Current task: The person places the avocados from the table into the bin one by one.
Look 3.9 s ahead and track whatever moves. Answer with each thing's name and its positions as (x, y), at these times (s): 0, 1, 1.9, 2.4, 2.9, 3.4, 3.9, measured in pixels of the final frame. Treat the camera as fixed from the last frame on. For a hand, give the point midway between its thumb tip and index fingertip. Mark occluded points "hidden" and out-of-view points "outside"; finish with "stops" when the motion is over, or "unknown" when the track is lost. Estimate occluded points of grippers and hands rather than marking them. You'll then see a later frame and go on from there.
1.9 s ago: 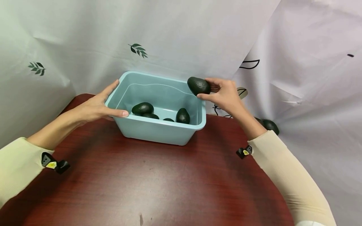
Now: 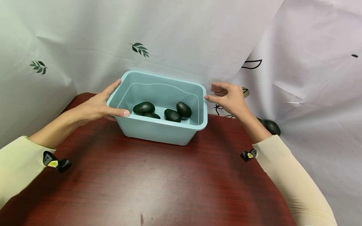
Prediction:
right hand: (207, 90) (215, 98) (230, 106) (243, 107) (253, 112) (266, 120) (271, 129)

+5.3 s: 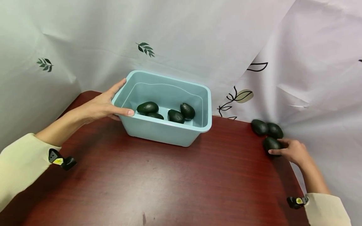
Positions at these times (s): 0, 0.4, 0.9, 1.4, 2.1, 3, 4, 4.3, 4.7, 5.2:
dark green avocado: (273, 147) (271, 146) (269, 145) (265, 144) (262, 136) (247, 120) (238, 106) (235, 101) (233, 95) (222, 89)
right hand: (276, 146) (274, 146) (270, 146) (267, 145) (263, 137) (246, 122) (237, 105) (234, 101) (231, 95) (218, 89)

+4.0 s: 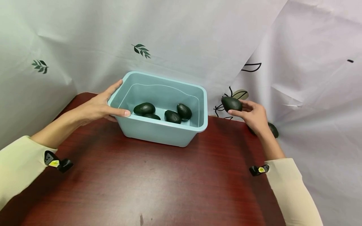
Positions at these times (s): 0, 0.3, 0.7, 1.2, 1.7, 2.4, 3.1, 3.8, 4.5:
dark green avocado: (232, 105) (229, 100) (226, 94) (215, 88) (203, 87) hidden hidden hidden hidden
right hand: (232, 105) (230, 101) (226, 95) (213, 89) (202, 88) (201, 90) (209, 94) (222, 101) (235, 109)

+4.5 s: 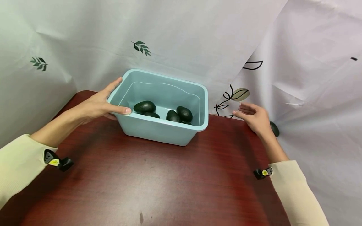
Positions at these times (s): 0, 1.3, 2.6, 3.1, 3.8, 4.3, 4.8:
dark green avocado: hidden (256, 125) (254, 123) (255, 124) (250, 119) (242, 112) (233, 106)
right hand: (236, 108) (259, 118) (256, 124) (256, 125) (251, 119) (242, 113) (233, 106)

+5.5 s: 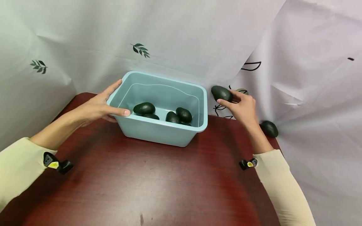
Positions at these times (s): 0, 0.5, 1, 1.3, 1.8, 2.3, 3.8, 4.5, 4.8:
dark green avocado: (222, 95) (216, 84) (203, 81) (198, 83) (183, 103) stops
right hand: (223, 94) (216, 84) (204, 80) (198, 82) (197, 83) (205, 89) (247, 101) (264, 112) (269, 117)

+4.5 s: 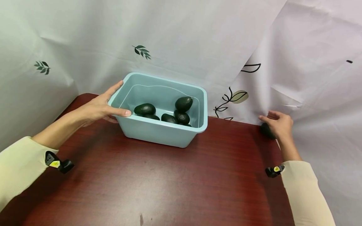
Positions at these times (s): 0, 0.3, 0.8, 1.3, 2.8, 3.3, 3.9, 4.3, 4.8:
dark green avocado: (268, 131) (268, 131) (268, 131) (269, 130) (266, 131) (263, 125) (248, 115) (242, 108) (233, 100)
right hand: (264, 113) (269, 118) (274, 126) (273, 129) (270, 131) (266, 125) (250, 116) (244, 108) (235, 100)

